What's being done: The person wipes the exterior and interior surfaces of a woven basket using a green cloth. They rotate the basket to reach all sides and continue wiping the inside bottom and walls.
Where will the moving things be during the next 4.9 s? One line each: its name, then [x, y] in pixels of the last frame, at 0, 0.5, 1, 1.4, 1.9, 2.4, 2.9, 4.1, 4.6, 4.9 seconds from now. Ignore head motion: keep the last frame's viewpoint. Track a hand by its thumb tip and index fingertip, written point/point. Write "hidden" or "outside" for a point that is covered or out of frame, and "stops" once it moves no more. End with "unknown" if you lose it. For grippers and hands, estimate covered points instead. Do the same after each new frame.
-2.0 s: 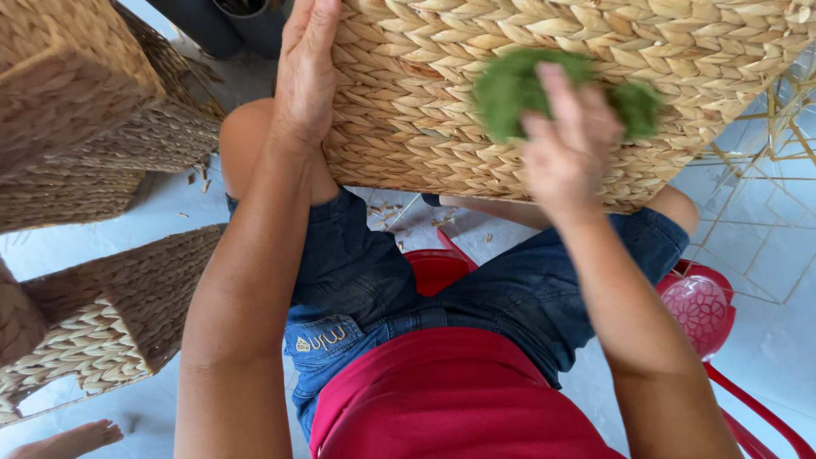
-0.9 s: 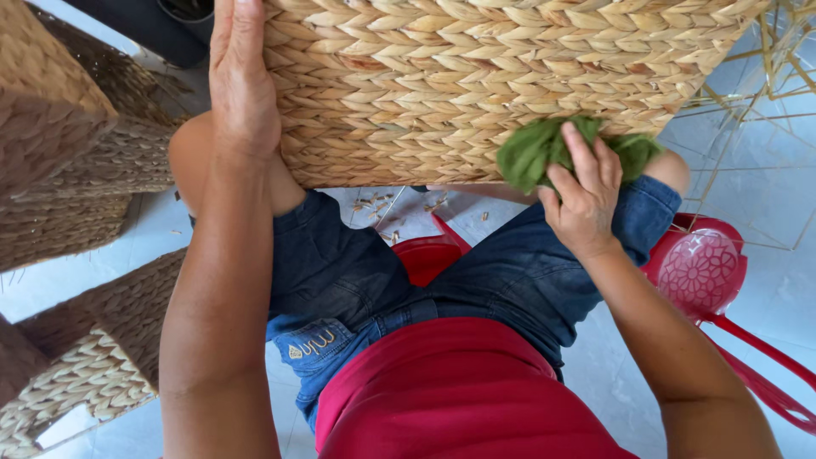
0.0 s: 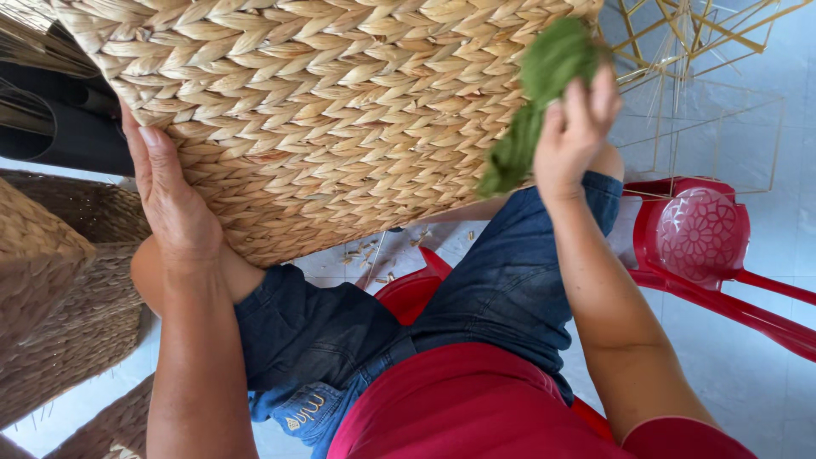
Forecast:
woven rectangular basket: [344, 96] [346, 90] [339, 91] [354, 95] [352, 87] [393, 61] [383, 82] [377, 97] [346, 84] [345, 72]
green cloth: [548, 89] [366, 102] [570, 7] [267, 97] outside [218, 45] outside [317, 207] [539, 126] [617, 26]
left hand: [146, 132]/[131, 87] [139, 132]/[125, 83] [150, 134]/[130, 89] [144, 134]/[123, 87] [175, 128]/[147, 83] [199, 120]/[176, 80] [191, 113]/[179, 66] [162, 125]/[148, 79] [165, 135]/[135, 90] [158, 135]/[119, 83]
right hand: [558, 100]/[566, 71] [318, 123]/[298, 110] [584, 12]/outside [237, 155]/[195, 161] [551, 23]/outside [195, 93]/[161, 88] [528, 27]/outside [291, 258]/[261, 241] [538, 149]/[542, 119] [601, 26]/outside

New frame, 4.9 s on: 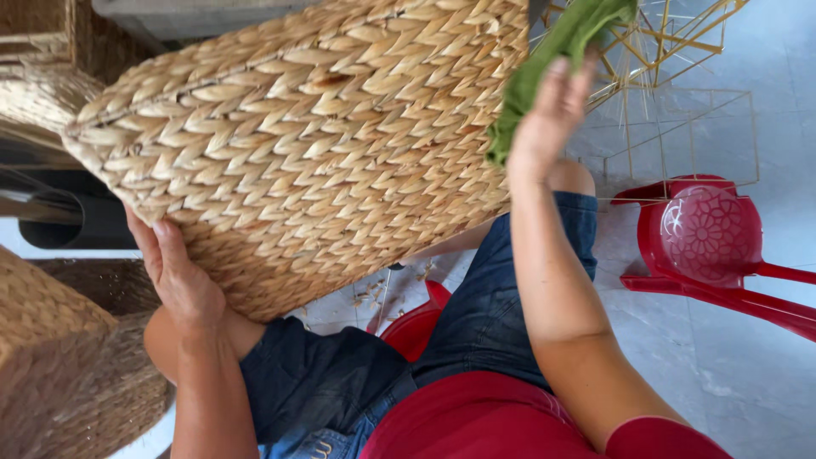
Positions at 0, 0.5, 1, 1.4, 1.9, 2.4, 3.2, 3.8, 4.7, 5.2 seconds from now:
woven rectangular basket: [319, 140] [323, 141] [336, 143] [357, 136] [352, 135] [346, 146] [362, 169] [345, 175] [362, 123] [388, 185]
green cloth: [555, 64] [252, 181] [505, 30] [264, 120] [502, 7] [284, 210] [337, 244] [499, 171] [541, 179] [534, 139]
left hand: [161, 221]/[128, 182] [156, 227]/[128, 191] [179, 217]/[149, 183] [178, 207]/[150, 174] [182, 205]/[158, 166] [123, 223]/[144, 164] [147, 220]/[168, 177] [166, 216]/[140, 182] [95, 277]/[141, 202] [119, 203]/[190, 184]
right hand: [540, 66]/[548, 40] [228, 235]/[185, 224] [521, 79]/[509, 44] [231, 160]/[197, 148] [515, 58]/[502, 31] [269, 260]/[238, 252] [312, 289]/[297, 278] [519, 186]/[511, 161] [567, 103]/[540, 86] [547, 79]/[525, 66]

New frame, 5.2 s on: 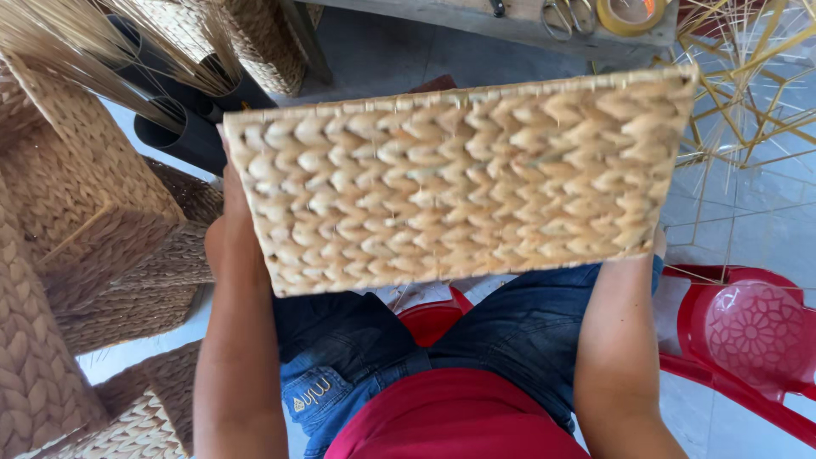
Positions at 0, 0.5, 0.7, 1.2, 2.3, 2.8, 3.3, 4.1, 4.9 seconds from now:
woven rectangular basket: [459, 179] [461, 207] [454, 173] [433, 180] [435, 191] [445, 186] [463, 168] [450, 178] [436, 185]
green cloth: [613, 178] [618, 137] [669, 138] [727, 229] [439, 222] [517, 206] [376, 242] [365, 216] [369, 256]
left hand: [230, 120]/[286, 126] [287, 160]/[298, 167] [253, 161]/[262, 145] [252, 224]/[236, 163] [269, 236]/[238, 179] [281, 233]/[249, 175] [294, 212]/[267, 167] [291, 221]/[265, 184] [279, 231]/[255, 187]
right hand: [647, 123]/[627, 106] [651, 173]/[636, 156] [663, 175]/[650, 157] [800, 234]/[773, 181] [425, 250]/[420, 246] [522, 224]/[528, 214] [342, 271]/[339, 255] [350, 245]/[345, 236] [361, 285]/[364, 281]

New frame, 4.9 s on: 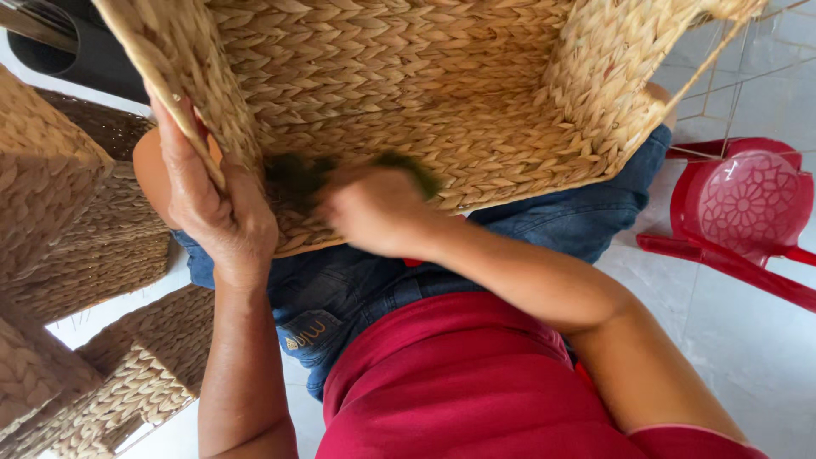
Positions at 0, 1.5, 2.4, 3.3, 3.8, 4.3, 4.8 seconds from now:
woven rectangular basket: [402, 77] [407, 72] [411, 82] [425, 50] [403, 12] outside outside
green cloth: [338, 179] [476, 96] [462, 101] [527, 113] [483, 144] [430, 99] [405, 125]
left hand: [217, 159]/[160, 101] [224, 157]/[169, 89] [226, 153]/[168, 90] [251, 154]/[235, 121] [46, 21]/outside unknown
right hand: [334, 212]/[336, 207] [475, 127]/[482, 140] [462, 131]/[468, 144] [538, 138]/[540, 130] [496, 164]/[494, 148] [444, 148]/[443, 113] [421, 154]/[420, 127]

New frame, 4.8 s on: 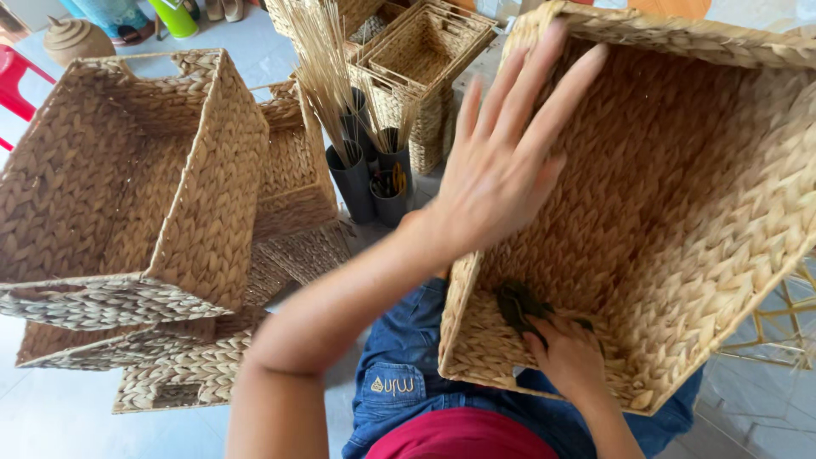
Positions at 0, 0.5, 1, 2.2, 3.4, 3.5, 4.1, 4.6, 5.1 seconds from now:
woven rectangular basket: [625, 204] [614, 252] [565, 284] [564, 289] [574, 293] [570, 290] [577, 262] [567, 218] [592, 225]
green cloth: [525, 310] [554, 339] [572, 327] [476, 323] [570, 329] [555, 332] [585, 333] [477, 307] [565, 316]
left hand: [548, 159]/[577, 72] [484, 264]/[487, 205] [464, 284]/[451, 235] [460, 281]/[450, 232] [468, 284]/[464, 240] [466, 283]/[462, 237] [473, 268]/[458, 218] [459, 267]/[445, 215] [478, 272]/[475, 220]
right hand: [529, 335]/[535, 317] [495, 334]/[496, 325] [577, 357]/[582, 349] [475, 360]/[475, 340] [571, 357]/[577, 352] [538, 355]/[538, 354] [583, 369]/[583, 361] [467, 336]/[467, 320] [569, 337]/[578, 334]

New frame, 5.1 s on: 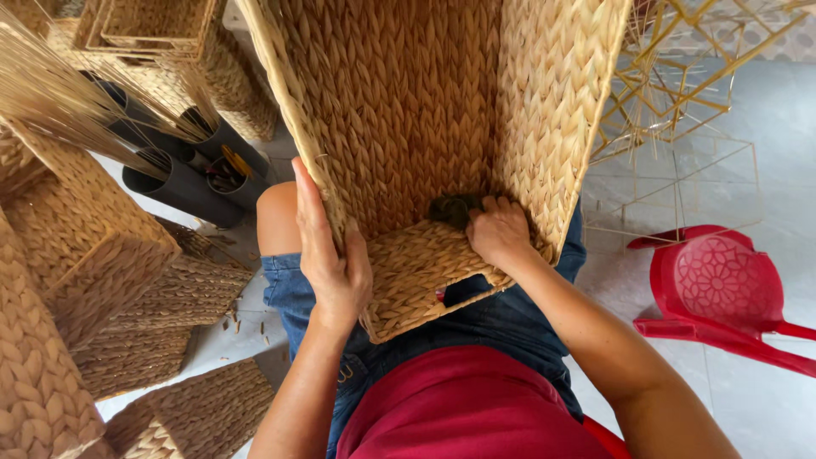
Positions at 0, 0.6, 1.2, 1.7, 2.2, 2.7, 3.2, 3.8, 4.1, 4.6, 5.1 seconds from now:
woven rectangular basket: [421, 121] [403, 108] [402, 101] [408, 100] [420, 101] [450, 79] [441, 86] [443, 88] [455, 97] [438, 177] [429, 157]
green cloth: [456, 209] [451, 207] [452, 206] [453, 205] [451, 207] [402, 229] [420, 211] [455, 198] [426, 237] [460, 221] [457, 228]
left hand: [343, 227]/[298, 179] [358, 276]/[316, 248] [360, 274]/[316, 245] [360, 275]/[319, 246] [363, 274]/[327, 242] [364, 270]/[338, 232] [365, 266]/[341, 222] [367, 270]/[345, 225] [364, 271]/[341, 233] [365, 290]/[327, 262] [350, 266]/[315, 223]
right hand: [468, 226]/[475, 218] [463, 222]/[469, 217] [462, 223]/[468, 214] [464, 221]/[468, 213] [463, 227]/[465, 221] [420, 245]/[417, 233] [421, 229]/[424, 224] [465, 207]/[470, 210] [389, 267]/[385, 259] [456, 245]/[462, 248] [467, 245]/[470, 239]

